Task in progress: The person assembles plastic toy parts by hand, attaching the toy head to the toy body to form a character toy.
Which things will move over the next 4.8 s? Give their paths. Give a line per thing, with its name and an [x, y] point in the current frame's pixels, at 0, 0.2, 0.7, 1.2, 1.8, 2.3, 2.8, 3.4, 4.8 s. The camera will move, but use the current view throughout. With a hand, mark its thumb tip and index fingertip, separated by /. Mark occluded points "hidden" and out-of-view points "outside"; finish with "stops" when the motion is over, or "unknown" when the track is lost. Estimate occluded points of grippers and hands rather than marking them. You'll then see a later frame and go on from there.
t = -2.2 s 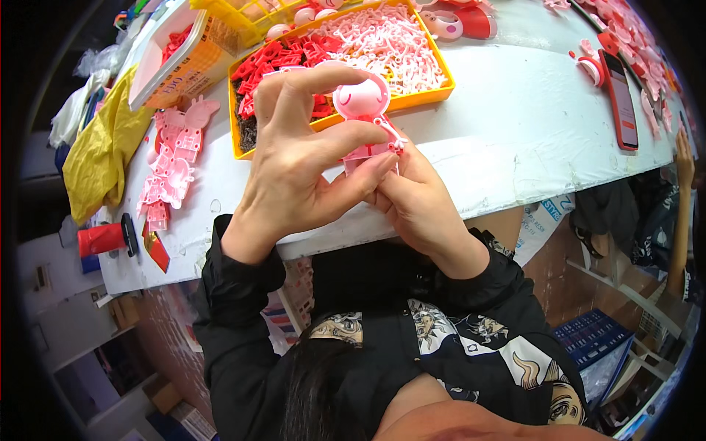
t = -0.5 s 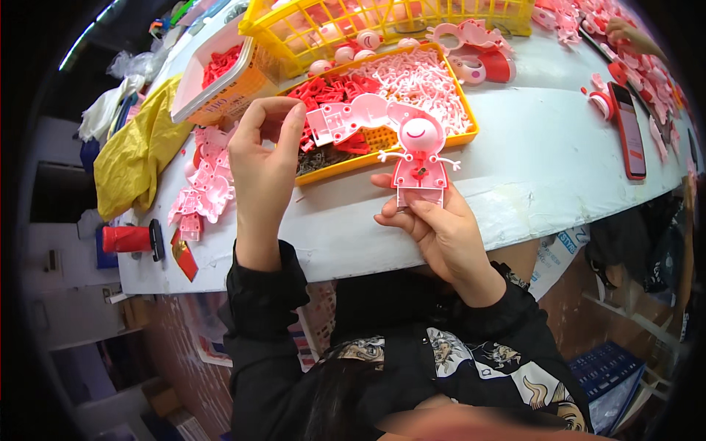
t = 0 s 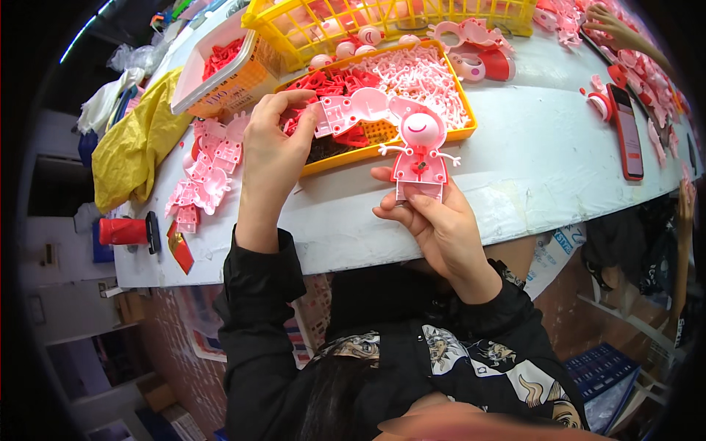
pig toy front half with arms and inner face ball: [420, 150] [427, 154] [441, 162] [488, 178] [393, 136] [387, 129] stops
pink and red pig toy back shell: [350, 110] [351, 110] [350, 111] [351, 100] [321, 85] [301, 78] [345, 257] [412, 298] [416, 287]
left hand: [313, 107]/[309, 96] [306, 99]/[305, 91] [304, 110]/[293, 96] [309, 108]/[304, 104] [275, 99]/[277, 97] [254, 101]/[256, 97] [300, 281]/[302, 285] [384, 316]/[377, 302] [392, 305]/[389, 285]

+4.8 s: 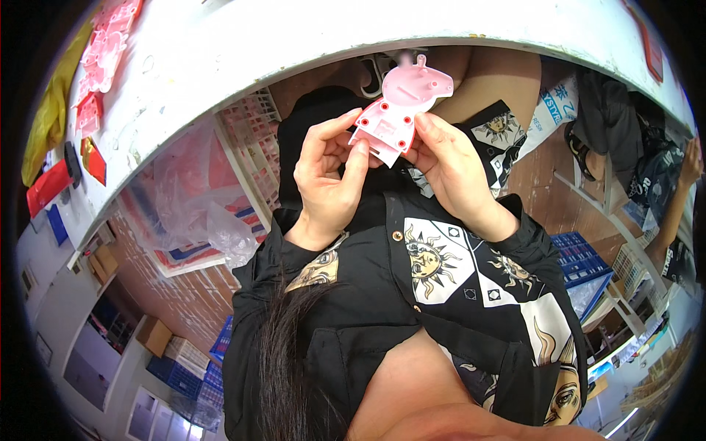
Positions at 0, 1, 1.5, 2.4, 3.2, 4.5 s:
pink and red pig toy back shell: [399, 110] [401, 113] [397, 108] [401, 121] outside outside
right hand: [428, 114]/[391, 117] [426, 128]/[392, 118] [426, 115]/[392, 116] [412, 135]/[386, 110] [434, 113]/[392, 66] [446, 128]/[386, 75]

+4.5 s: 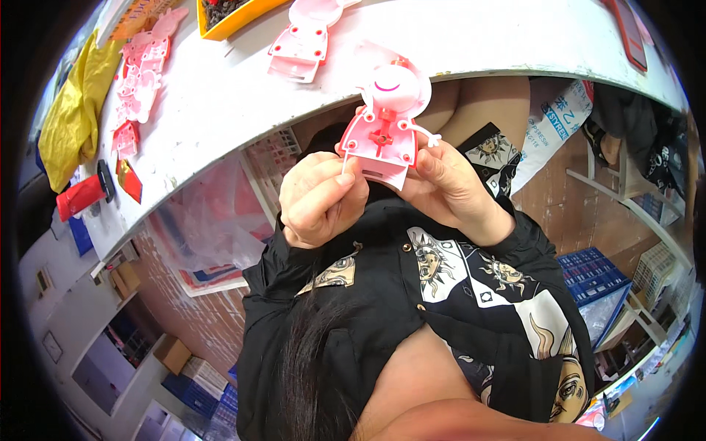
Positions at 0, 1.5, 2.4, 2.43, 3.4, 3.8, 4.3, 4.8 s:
pig toy front half with arms and inner face ball: [387, 119] [394, 142] [424, 120] [424, 120] [420, 98] [420, 87] [413, 66] [394, 45]
pink and red pig toy back shell: [307, 31] [307, 31] [319, 24] [320, 23] [332, 36] [327, 36] [326, 34] [279, 28]
left hand: [358, 160]/[339, 175] [347, 156]/[352, 139] [325, 65]/[288, 38] [325, 64]/[289, 37] [334, 79]/[335, 33] [330, 73]/[314, 32] [329, 73]/[311, 29] [282, 101]/[232, 34]
right hand: [422, 154]/[374, 115] [440, 165]/[364, 139] [464, 154]/[391, 108] [463, 153]/[391, 108] [464, 128]/[397, 90] [456, 117]/[401, 79] [442, 105]/[406, 56] [383, 106]/[384, 32]

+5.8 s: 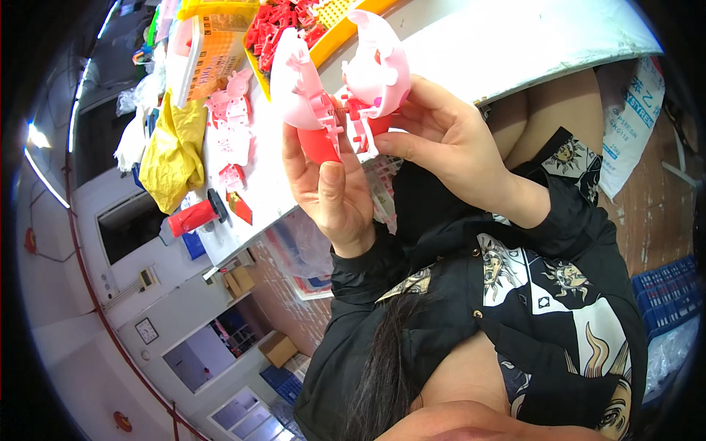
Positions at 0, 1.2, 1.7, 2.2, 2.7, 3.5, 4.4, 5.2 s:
pig toy front half with arms and inner face ball: [373, 90] [356, 102] [360, 100] [360, 99] [368, 90] [369, 92] [417, 123] [470, 262]
pink and red pig toy back shell: [308, 108] [289, 109] [295, 105] [302, 104] [318, 96] [324, 91] [390, 118] [468, 247]
left hand: [331, 167]/[282, 114] [310, 170]/[281, 121] [317, 167]/[283, 122] [329, 163]/[282, 115] [337, 159]/[296, 106] [338, 156]/[312, 113] [409, 155]/[361, 121] [466, 274]/[459, 234]
right hand: [379, 143]/[367, 79] [376, 154]/[363, 88] [374, 152]/[365, 89] [375, 153]/[365, 91] [379, 147]/[369, 85] [381, 141]/[374, 91] [410, 154]/[387, 113] [488, 270]/[472, 232]

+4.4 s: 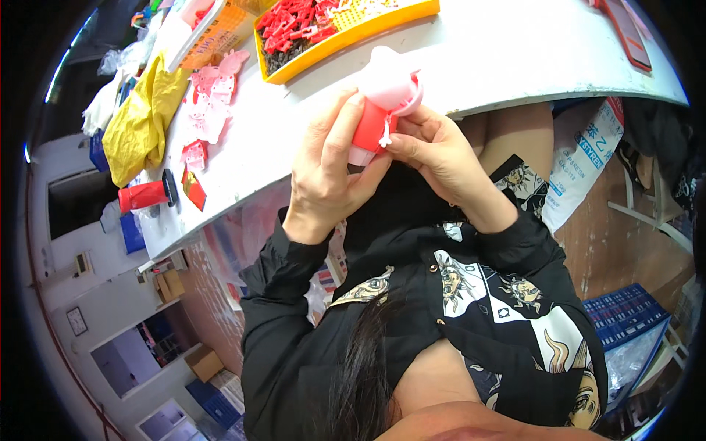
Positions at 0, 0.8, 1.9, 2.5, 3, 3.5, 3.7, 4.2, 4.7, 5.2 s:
pig toy front half with arms and inner face ball: [399, 115] [419, 264] [409, 267] [415, 268] [417, 269] [414, 266] [417, 264] [417, 260] stops
pink and red pig toy back shell: [377, 106] [418, 249] [405, 252] [411, 257] [413, 258] [410, 253] [412, 252] [414, 249] stops
left hand: [383, 145]/[360, 96] [414, 275]/[411, 236] [402, 277]/[396, 239] [405, 278]/[406, 249] [405, 283]/[407, 251] [408, 279]/[405, 242] [410, 278]/[410, 244] [409, 275]/[401, 246] stops
right hand: [388, 138]/[372, 105] [436, 272]/[423, 235] [422, 272]/[419, 243] [427, 270]/[418, 245] [428, 273]/[421, 246] [429, 265]/[418, 239] [433, 262]/[421, 242] [424, 266]/[411, 243] [425, 261]/[416, 241] [428, 263]/[416, 238]

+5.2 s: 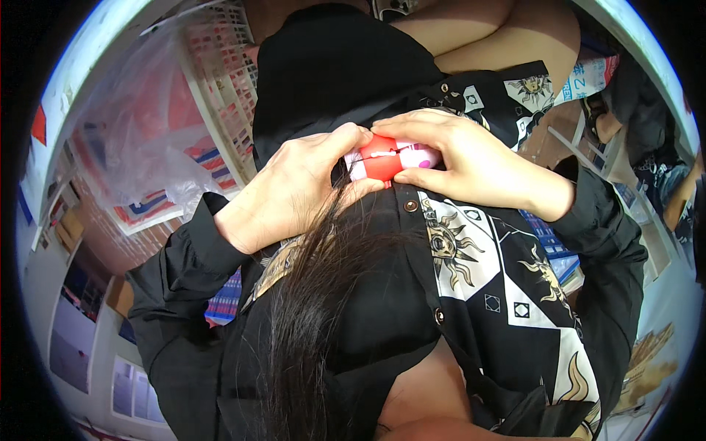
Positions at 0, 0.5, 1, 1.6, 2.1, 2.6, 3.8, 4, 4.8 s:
pig toy front half with arms and inner face ball: [392, 164] [384, 167] [400, 166] [385, 138] [383, 138] [376, 105] [405, 102] [408, 103] [410, 108]
left hand: [373, 191]/[363, 146] [375, 181]/[366, 142] [383, 180]/[393, 141] [383, 177]/[384, 135] [377, 182]/[373, 134] [361, 125]/[363, 102] [401, 125]/[401, 99] [403, 129]/[405, 102] [406, 129]/[407, 99]
right hand: [406, 173]/[387, 132] [386, 161]/[388, 145] [417, 177]/[412, 128] [409, 165]/[396, 132] [414, 165]/[402, 131] [418, 75]/[396, 68] [409, 94]/[385, 62] [397, 98]/[395, 68] [409, 106]/[400, 78]

